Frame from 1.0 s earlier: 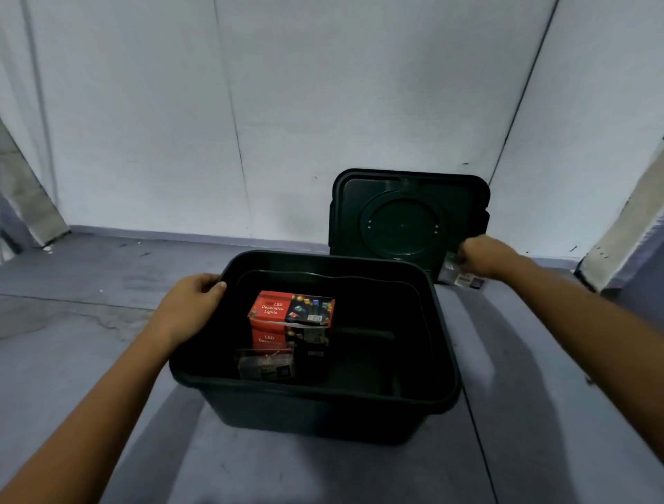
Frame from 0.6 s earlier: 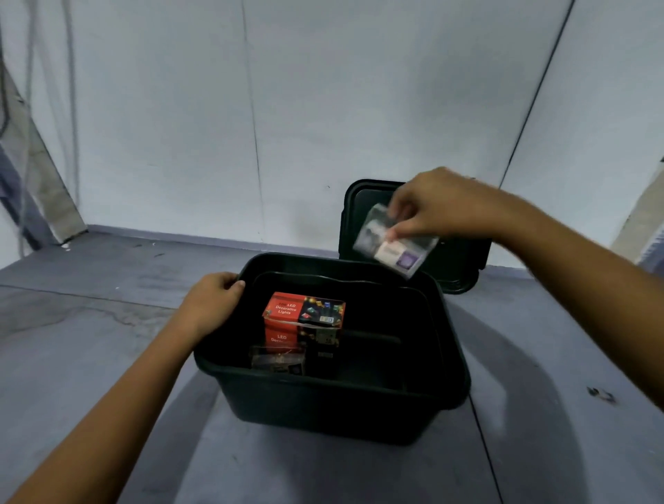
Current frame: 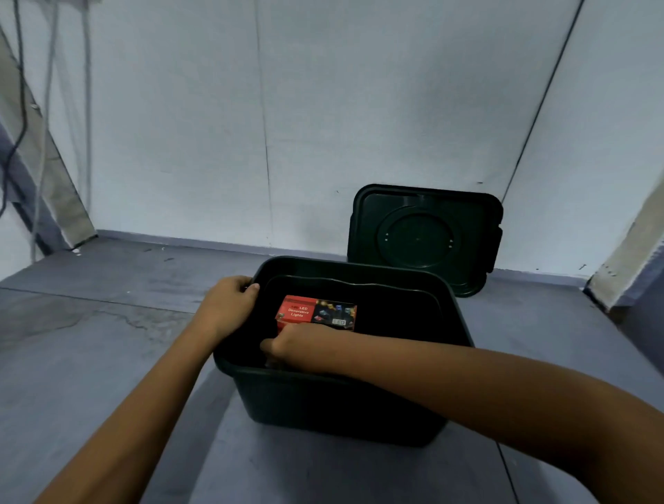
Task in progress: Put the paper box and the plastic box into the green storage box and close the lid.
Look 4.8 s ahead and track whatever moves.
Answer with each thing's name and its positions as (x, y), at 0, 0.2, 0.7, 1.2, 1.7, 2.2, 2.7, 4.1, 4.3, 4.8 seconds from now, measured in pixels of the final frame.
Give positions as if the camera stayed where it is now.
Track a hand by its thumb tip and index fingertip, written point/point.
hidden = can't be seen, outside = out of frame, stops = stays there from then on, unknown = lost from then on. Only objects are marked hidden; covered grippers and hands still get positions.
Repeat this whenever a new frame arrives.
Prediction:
small clear plastic box: (323, 337) (295, 366) (295, 366) (295, 366) (295, 366) (295, 366) (295, 366) (295, 366) (295, 366) hidden
bundle of clear globe string lights: hidden hidden hidden hidden (445, 220) (392, 344) (375, 367) (392, 363) (392, 363) hidden
green storage box lid: (424, 239) (424, 239) (424, 239) (424, 239) (424, 239) (424, 239) (424, 239) (392, 192) (380, 225) (349, 310)
left hand: (254, 279)/(257, 279) (255, 279)/(257, 278) (256, 279)/(260, 277) (255, 279)/(261, 277) (256, 280)/(259, 275) (256, 280)/(257, 280) (258, 272)/(254, 294) (272, 162)/(304, 189) (254, 206)/(285, 212) (232, 296)/(261, 281)
right hand: (276, 349)/(269, 343) (300, 313)/(305, 302) (421, 280)/(412, 267) (409, 282)/(406, 285) (436, 227)/(440, 194) (392, 349)/(370, 309) (380, 379)/(364, 342) (520, 209)/(492, 213) (526, 238)/(485, 235) (474, 323)/(463, 312)

